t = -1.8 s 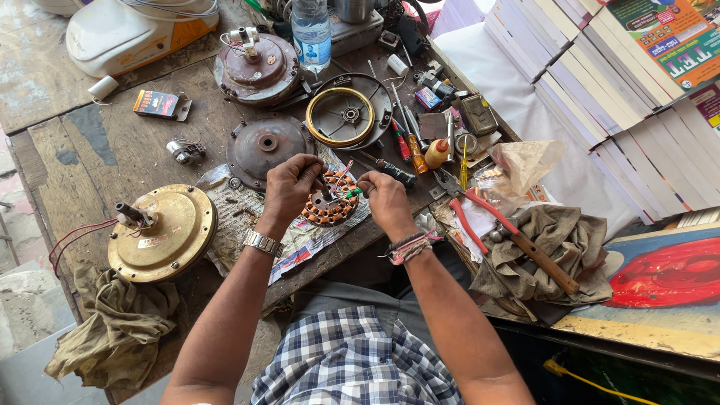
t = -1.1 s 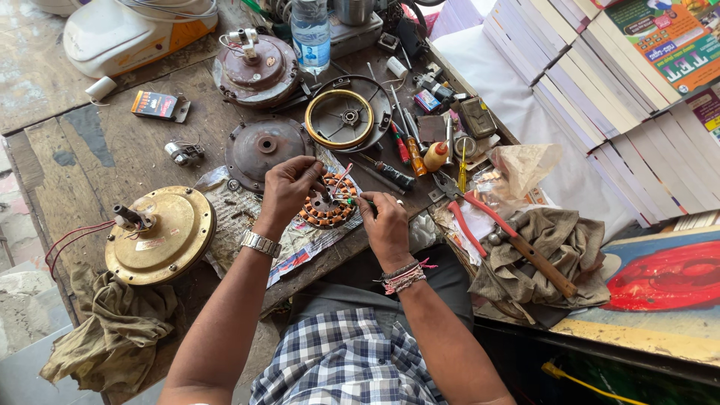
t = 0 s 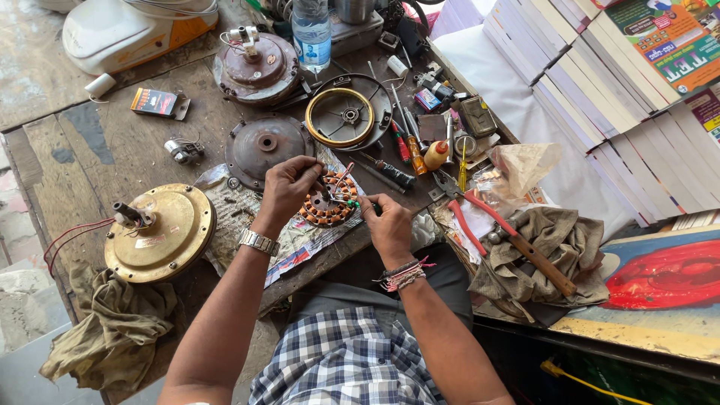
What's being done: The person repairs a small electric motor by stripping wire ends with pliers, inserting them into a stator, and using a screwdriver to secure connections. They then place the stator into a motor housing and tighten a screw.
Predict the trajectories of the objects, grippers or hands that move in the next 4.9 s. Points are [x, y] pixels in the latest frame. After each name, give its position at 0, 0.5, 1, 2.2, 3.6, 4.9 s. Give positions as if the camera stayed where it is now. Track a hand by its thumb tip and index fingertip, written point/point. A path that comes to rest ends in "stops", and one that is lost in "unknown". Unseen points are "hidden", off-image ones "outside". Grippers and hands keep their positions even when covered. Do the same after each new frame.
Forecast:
small green screwdriver: [353, 204] [352, 204] [356, 203] hidden [372, 201] [372, 201]
left hand: [318, 167]/[323, 164] [317, 166]/[323, 164] [318, 167]/[323, 166] [321, 216]/[315, 206] [319, 226]/[317, 211] [314, 219]/[308, 219]
right hand: [360, 199]/[365, 201] [359, 200]/[364, 203] [367, 195]/[366, 204] [334, 174]/[350, 157] [339, 227]/[341, 225] [327, 221]/[327, 213]

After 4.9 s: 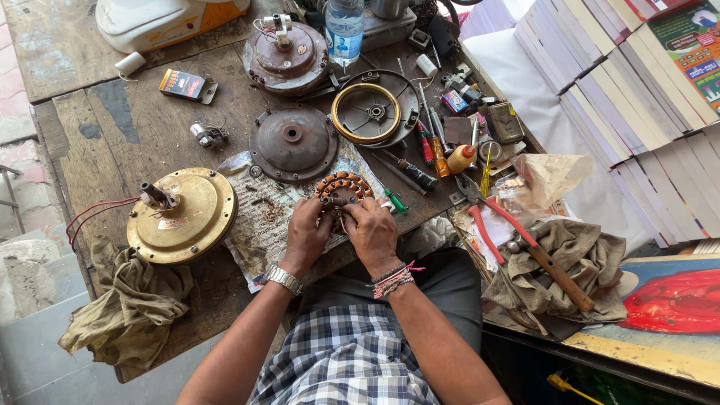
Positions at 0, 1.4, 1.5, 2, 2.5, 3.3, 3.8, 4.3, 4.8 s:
left hand: [332, 211]/[326, 212] [333, 215]/[332, 207] [334, 216]/[334, 205] [334, 214]/[331, 207] [336, 215]/[338, 201] stops

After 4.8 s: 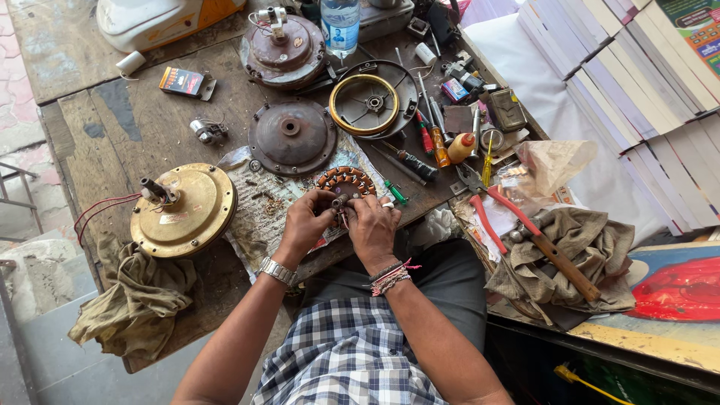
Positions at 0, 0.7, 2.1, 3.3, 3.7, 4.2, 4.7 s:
left hand: [334, 209]/[335, 196] [332, 200]/[333, 211] [328, 207]/[327, 217] [325, 202]/[323, 206] [337, 211]/[334, 203] [334, 203]/[332, 208] [333, 210]/[332, 190]
right hand: [344, 211]/[351, 205] [344, 212]/[350, 207] [346, 211]/[351, 205] [345, 212]/[352, 207] [346, 211]/[352, 207] [346, 211]/[351, 206] [352, 221]/[366, 204]

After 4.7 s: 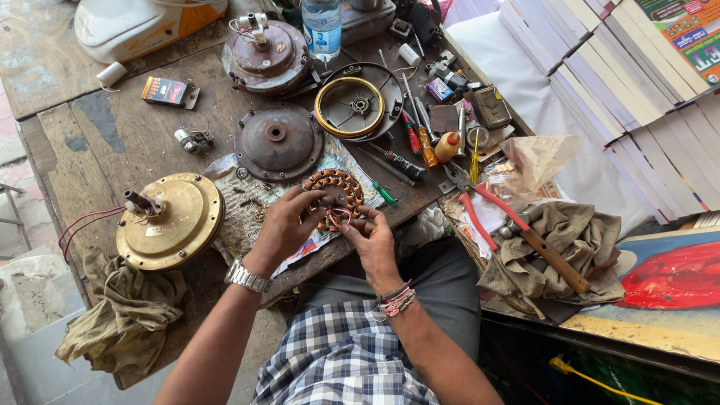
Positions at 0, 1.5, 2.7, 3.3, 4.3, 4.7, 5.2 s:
left hand: [324, 213]/[322, 194] [335, 211]/[333, 203] [343, 209]/[341, 203] [346, 207]/[343, 200] [346, 203]/[345, 196] stops
right hand: [344, 224]/[357, 207] [341, 197]/[351, 188] [355, 204]/[344, 183] [347, 202]/[346, 193] [347, 202]/[353, 199] [348, 203]/[354, 198] [351, 200]/[355, 190]

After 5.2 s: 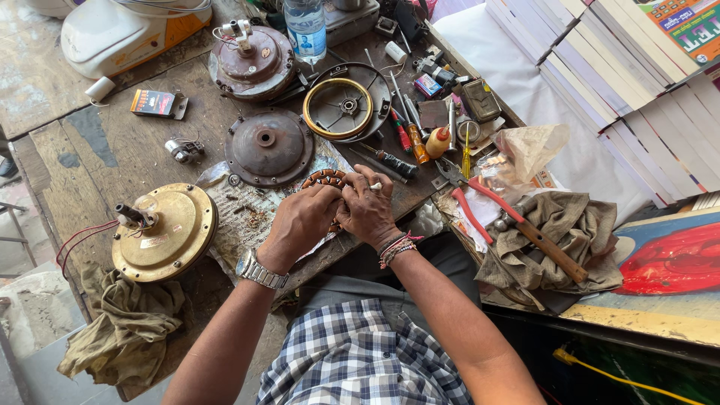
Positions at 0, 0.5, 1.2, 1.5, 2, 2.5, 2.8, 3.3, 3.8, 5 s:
right hand: [342, 202]/[345, 192] [343, 201]/[347, 194] [334, 206]/[336, 192] [346, 208]/[347, 194] [339, 207]/[341, 195] [339, 209]/[339, 190] [341, 209]/[344, 199] [338, 209]/[341, 201] [347, 210]/[361, 185] [346, 226]/[346, 218]

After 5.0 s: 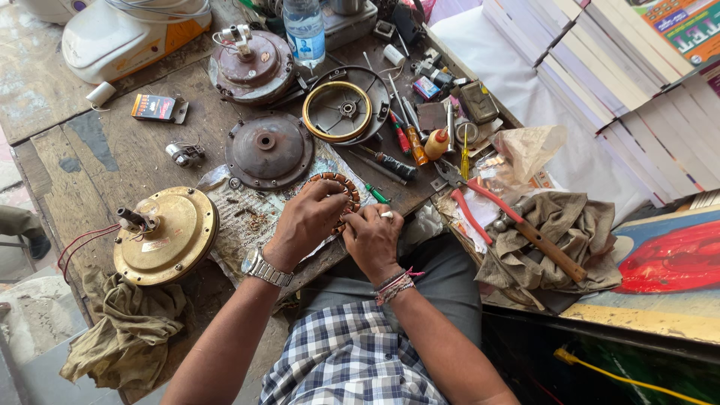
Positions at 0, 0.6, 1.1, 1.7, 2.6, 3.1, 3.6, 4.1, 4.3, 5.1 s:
copper-wound motor stator: [332, 200] [332, 201] [332, 202] [329, 201] [318, 206] stops
left hand: [342, 211]/[343, 201] [340, 205]/[339, 196] [331, 202]/[329, 196] [322, 191]/[316, 191] [275, 193]/[275, 196] [265, 191]/[268, 192] [303, 213]/[283, 188] [296, 207]/[294, 200] [290, 211]/[288, 205] [284, 206]/[288, 207]
right hand: [345, 227]/[346, 220] [343, 217]/[348, 210] [341, 217]/[345, 210] [337, 210]/[340, 202] [330, 209]/[334, 205] [329, 206]/[332, 206] [336, 197]/[334, 188] [324, 204]/[325, 192] [329, 205]/[317, 189] [323, 201]/[314, 189]

